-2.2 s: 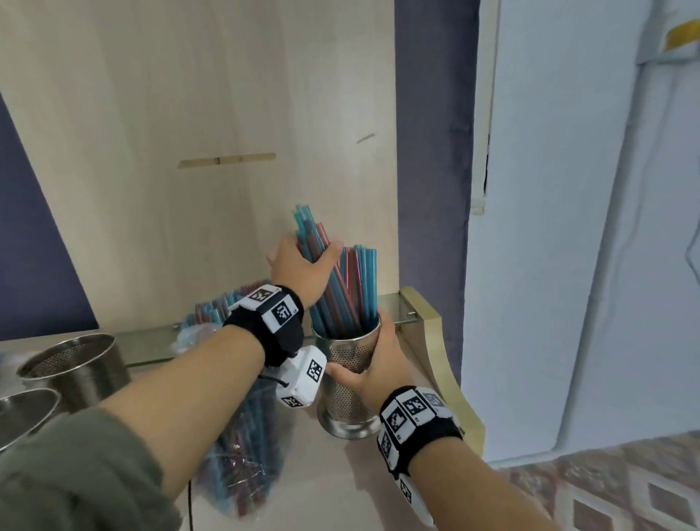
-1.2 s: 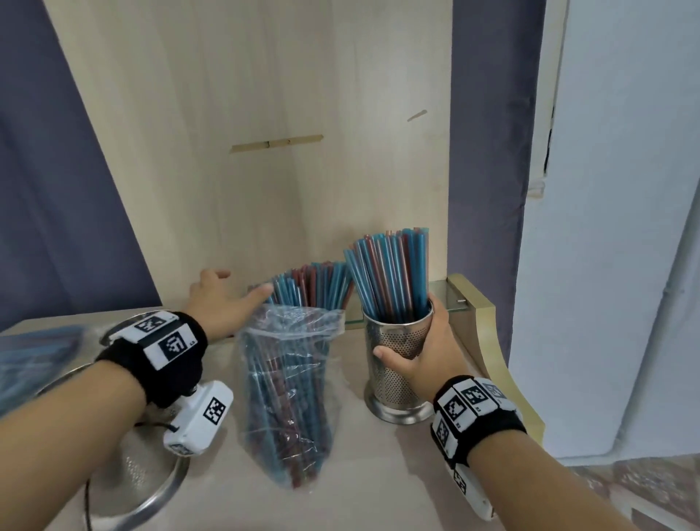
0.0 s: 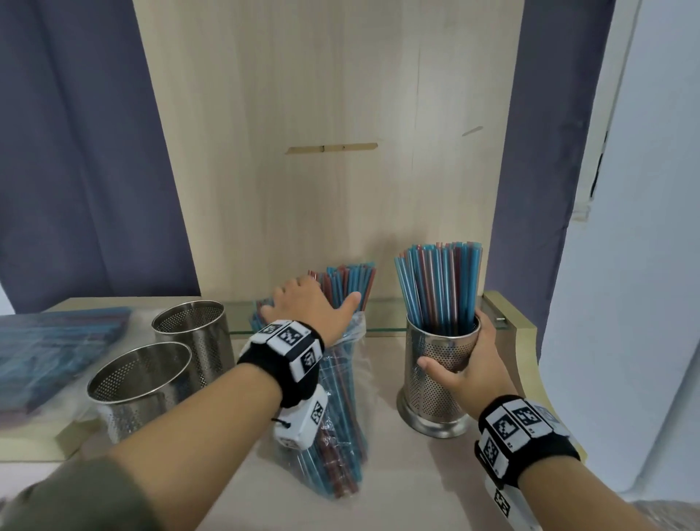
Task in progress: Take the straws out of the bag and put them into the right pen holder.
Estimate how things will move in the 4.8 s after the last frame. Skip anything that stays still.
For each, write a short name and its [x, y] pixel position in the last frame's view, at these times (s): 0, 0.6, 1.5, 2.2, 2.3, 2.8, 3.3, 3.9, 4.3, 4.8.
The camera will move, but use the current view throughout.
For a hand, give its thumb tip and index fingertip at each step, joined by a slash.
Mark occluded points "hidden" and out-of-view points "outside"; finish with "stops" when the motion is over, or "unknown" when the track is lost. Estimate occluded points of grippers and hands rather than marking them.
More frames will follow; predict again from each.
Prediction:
bunch of mostly blue straws: hidden hidden [336, 274] [328, 239] [324, 230] [313, 188] [386, 208] [410, 270] [425, 305] hidden
left hand: [358, 294]/[308, 287] [363, 284]/[344, 294] [339, 229]/[340, 236] [331, 174]/[336, 180] [327, 164]/[329, 165] [290, 111]/[302, 118] [362, 98]/[360, 144] [416, 205]/[400, 216] [444, 273]/[421, 249] [337, 266]/[301, 257]

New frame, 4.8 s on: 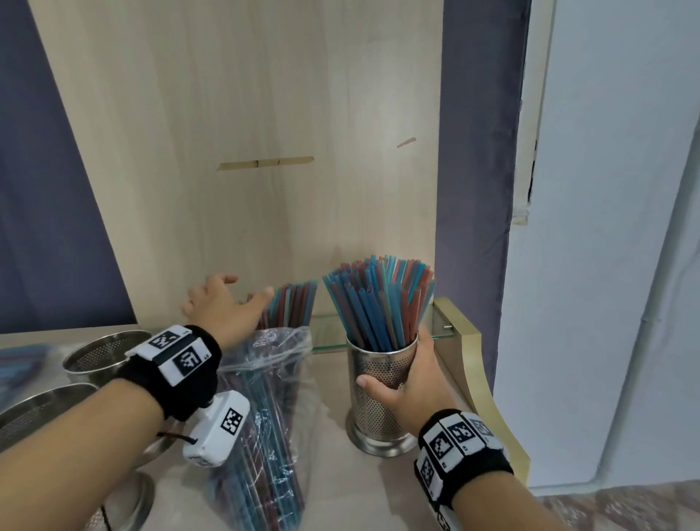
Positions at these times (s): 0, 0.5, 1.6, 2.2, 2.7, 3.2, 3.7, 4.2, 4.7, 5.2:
clear plastic bag of straws: [260, 425] [250, 437] [229, 438] [235, 438] [235, 440] stops
bunch of blue and red straws: hidden hidden hidden hidden [300, 324] [301, 315] [303, 323] [292, 274] [283, 310] [276, 275]
left hand: [270, 286]/[234, 278] [263, 383]/[168, 356] [262, 389]/[183, 352] [269, 396]/[207, 336] [257, 379]/[195, 347] [255, 378]/[192, 347] [256, 377]/[193, 347] stops
right hand: [356, 381]/[395, 321] [358, 381]/[400, 321] [274, 330]/[323, 304] [285, 316]/[300, 319] [290, 294]/[302, 305] [293, 293]/[297, 300] [290, 301]/[310, 312] [283, 227]/[288, 235] [256, 260]/[276, 286] [274, 231]/[279, 235]

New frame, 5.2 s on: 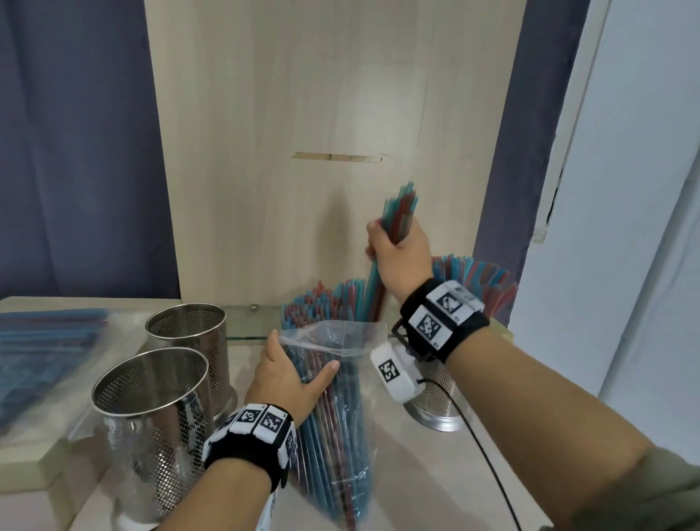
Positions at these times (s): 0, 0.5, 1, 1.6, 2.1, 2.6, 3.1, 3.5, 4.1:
clear plastic bag of straws: [331, 414] [329, 414] [330, 414] [326, 414] [325, 414] [326, 414] [327, 416] [343, 410] [357, 411]
bunch of blue and red straws: [382, 263] [534, 204] [537, 231] [497, 269] [472, 287] [459, 292] hidden hidden hidden
left hand: [334, 359]/[268, 325] [332, 361]/[268, 329] [332, 361]/[272, 331] [331, 363]/[271, 332] [331, 363]/[270, 333] [331, 363]/[271, 333] [334, 363]/[273, 331] [351, 373]/[301, 320] [364, 396]/[303, 348]
right hand: [372, 223]/[376, 227] [533, 134]/[539, 141] [529, 176]/[523, 184] [489, 218]/[493, 224] [459, 249]/[471, 253] [444, 254]/[483, 205] [387, 335]/[393, 312] [348, 339]/[367, 317] [368, 384]/[400, 322]

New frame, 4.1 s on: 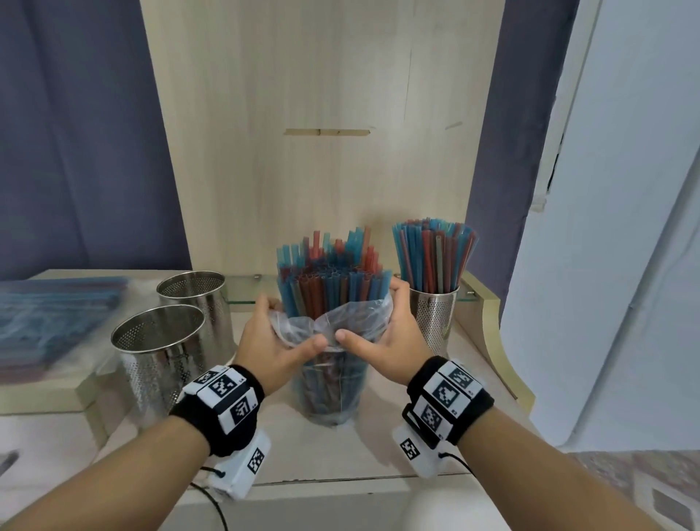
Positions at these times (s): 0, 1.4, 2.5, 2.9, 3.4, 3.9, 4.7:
bunch of blue and red straws: hidden hidden [353, 305] [355, 301] [374, 266] [372, 270] [357, 297]
left hand: [331, 340]/[287, 304] [334, 333]/[274, 282] stops
right hand: [342, 335]/[374, 282] [338, 287]/[340, 273] [332, 277]/[334, 279] [341, 264]/[345, 272] [367, 232]/[362, 243] [354, 231]/[353, 232] [342, 268]/[352, 260]

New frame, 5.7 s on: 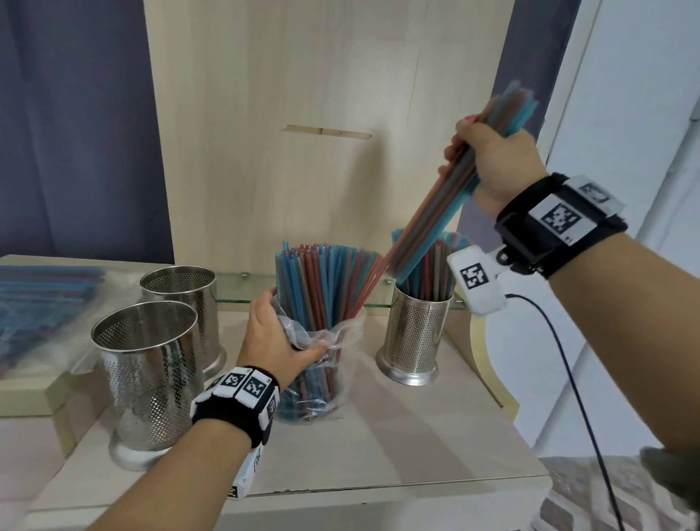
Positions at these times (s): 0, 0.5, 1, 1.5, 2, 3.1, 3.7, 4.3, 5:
perforated steel pen holder: [415, 334] [415, 334] [415, 334] [415, 334] [415, 334] [415, 334] [415, 334] [415, 334] [430, 335]
bunch of blue and red straws: [459, 184] [503, 209] [491, 232] [472, 237] [502, 226] [443, 259] hidden hidden hidden
right hand: [456, 128]/[462, 129] [503, 162]/[504, 166] [501, 184]/[507, 179] [471, 196]/[482, 184] [517, 186]/[535, 178] [442, 218]/[452, 215] [428, 228]/[419, 211] [413, 292]/[477, 246] [423, 317]/[455, 287]

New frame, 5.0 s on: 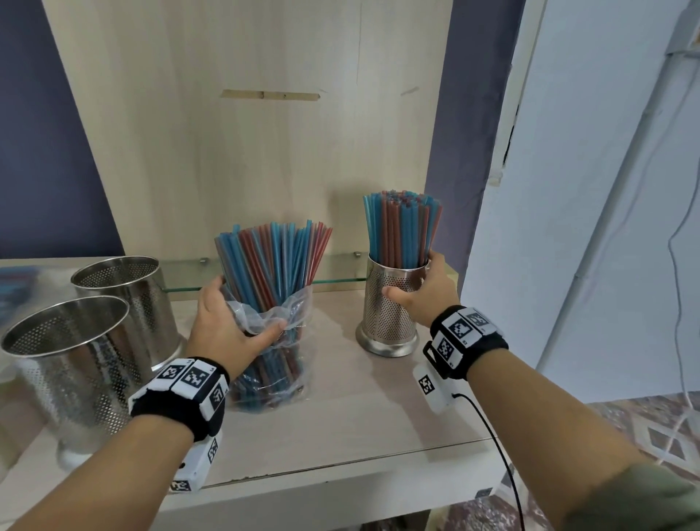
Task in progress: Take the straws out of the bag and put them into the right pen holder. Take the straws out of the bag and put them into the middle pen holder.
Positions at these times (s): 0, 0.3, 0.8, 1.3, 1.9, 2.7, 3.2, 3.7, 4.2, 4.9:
clear plastic bag of straws: [270, 345] [272, 345] [355, 306] [372, 315] [349, 330] [348, 324] [333, 317] stops
perforated steel pen holder: [392, 307] [419, 303] [422, 305] [424, 306] [421, 299] stops
perforated steel pen holder: [79, 376] [79, 376] [79, 376] [79, 376] [104, 376] [256, 332] [264, 326] stops
bunch of mostly blue straws: hidden hidden hidden hidden hidden hidden hidden [369, 271] [369, 267] [381, 219]
left hand: [283, 322]/[218, 275] [286, 323]/[222, 277] [358, 272]/[309, 252] [376, 297]/[314, 254] [134, 333]/[29, 308] [272, 329]/[230, 280] [279, 328]/[225, 268] stops
right hand: [387, 289]/[420, 255] [413, 290]/[448, 258] [414, 291]/[447, 261] [415, 291]/[449, 261] [336, 308]/[333, 264] [356, 270]/[380, 269] [343, 256]/[380, 225] [350, 252]/[371, 241] [357, 238]/[366, 245] [364, 189]/[374, 189]

